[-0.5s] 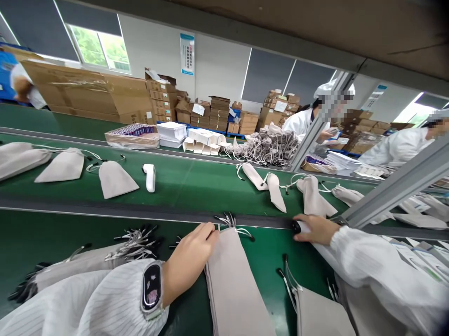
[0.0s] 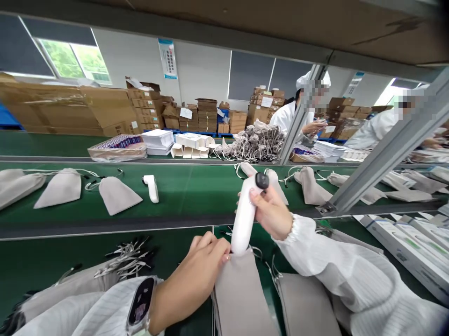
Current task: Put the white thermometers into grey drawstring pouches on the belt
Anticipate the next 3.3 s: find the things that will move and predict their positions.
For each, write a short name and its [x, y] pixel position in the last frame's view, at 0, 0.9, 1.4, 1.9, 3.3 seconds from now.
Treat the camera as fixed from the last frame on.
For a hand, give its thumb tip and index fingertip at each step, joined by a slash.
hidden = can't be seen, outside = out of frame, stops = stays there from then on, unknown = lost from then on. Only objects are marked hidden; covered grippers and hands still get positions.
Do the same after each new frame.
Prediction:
white thermometer: [246, 213] [226, 239] hidden hidden hidden
grey drawstring pouch: [240, 294] [216, 290] [248, 277] [262, 229] [277, 186]
white thermometer: [152, 188] [152, 188] [152, 188] [152, 188] [227, 181]
grey drawstring pouch: hidden hidden [214, 289] [214, 289] [236, 264]
left hand: [227, 252]/[227, 268] [214, 231]/[215, 241] [204, 242]/[195, 258] [227, 241]/[228, 223] [219, 228]/[216, 243]
right hand: [253, 189]/[254, 177] [224, 224]/[217, 245] [245, 200]/[236, 200] [240, 190]/[243, 187] [231, 166]/[243, 149]

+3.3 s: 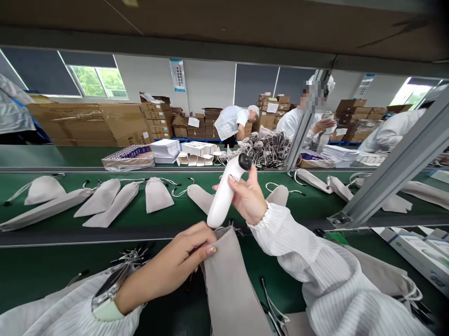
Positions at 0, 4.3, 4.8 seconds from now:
left hand: [216, 243]/[213, 259] [148, 304]/[163, 249] unknown
right hand: [229, 177]/[243, 158] outside/[301, 304] [244, 273]/[240, 255]

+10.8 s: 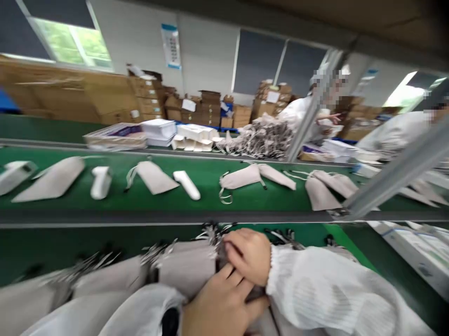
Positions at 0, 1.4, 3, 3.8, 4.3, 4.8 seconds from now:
white thermometer: [187, 185] [219, 168] hidden hidden hidden hidden
grey drawstring pouch: hidden hidden hidden [60, 271] [27, 267] outside
white thermometer: [100, 182] [100, 182] [100, 182] [204, 184] [212, 184] [228, 172]
right hand: [230, 253]/[225, 252] [219, 175]/[216, 169] [263, 129]/[260, 141] [210, 197]/[210, 189] [216, 197]/[210, 195] [229, 160]/[236, 147]

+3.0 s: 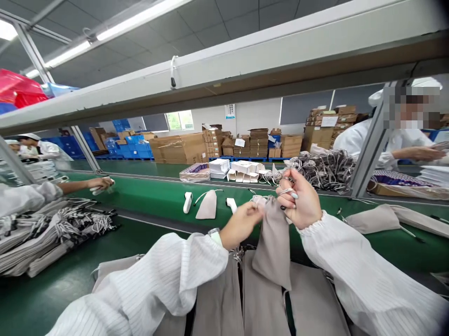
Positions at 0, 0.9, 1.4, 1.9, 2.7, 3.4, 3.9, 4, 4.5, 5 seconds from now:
grey drawstring pouch: [274, 245] [183, 241] [163, 240] [141, 247] [117, 261] stops
white thermometer: [232, 204] [252, 209] [258, 210] [271, 200] [257, 219] hidden hidden hidden hidden hidden
grey drawstring pouch: [219, 299] [219, 299] [219, 299] [219, 299] [225, 308] [208, 301] [245, 268] [252, 271] [155, 218] [132, 264]
white thermometer: [187, 202] [187, 202] [187, 202] [187, 202] [187, 202] [187, 202] [187, 202] [187, 202] [271, 213] [271, 204]
right hand: [290, 170]/[287, 178] [255, 221]/[255, 214] [261, 222]/[256, 220] [270, 190]/[276, 178] [255, 195]/[260, 195] [227, 228]/[225, 252] [262, 191]/[248, 198] [262, 196]/[248, 203] [263, 210]/[268, 200] [267, 203]/[275, 190]

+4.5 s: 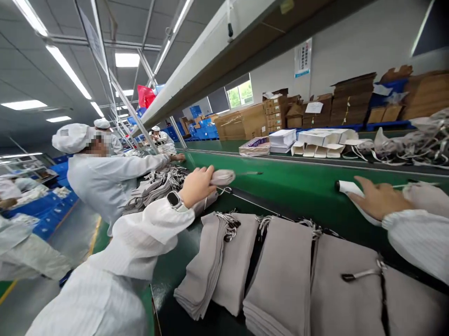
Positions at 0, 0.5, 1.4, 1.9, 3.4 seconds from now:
grey drawstring pouch: [216, 179] [204, 210] stops
white thermometer: [356, 196] [359, 183] [306, 189] hidden hidden
grey drawstring pouch: [282, 273] [282, 273] [275, 274] [270, 255] [197, 202]
left hand: [219, 187]/[217, 177] [260, 211]/[265, 201] [283, 233]/[281, 234] [279, 204]/[276, 206] [204, 203]/[201, 193]
right hand: [342, 190]/[354, 178] [352, 180]/[374, 163] [307, 183]/[328, 171] [294, 192]/[287, 211] [273, 263]/[264, 248]

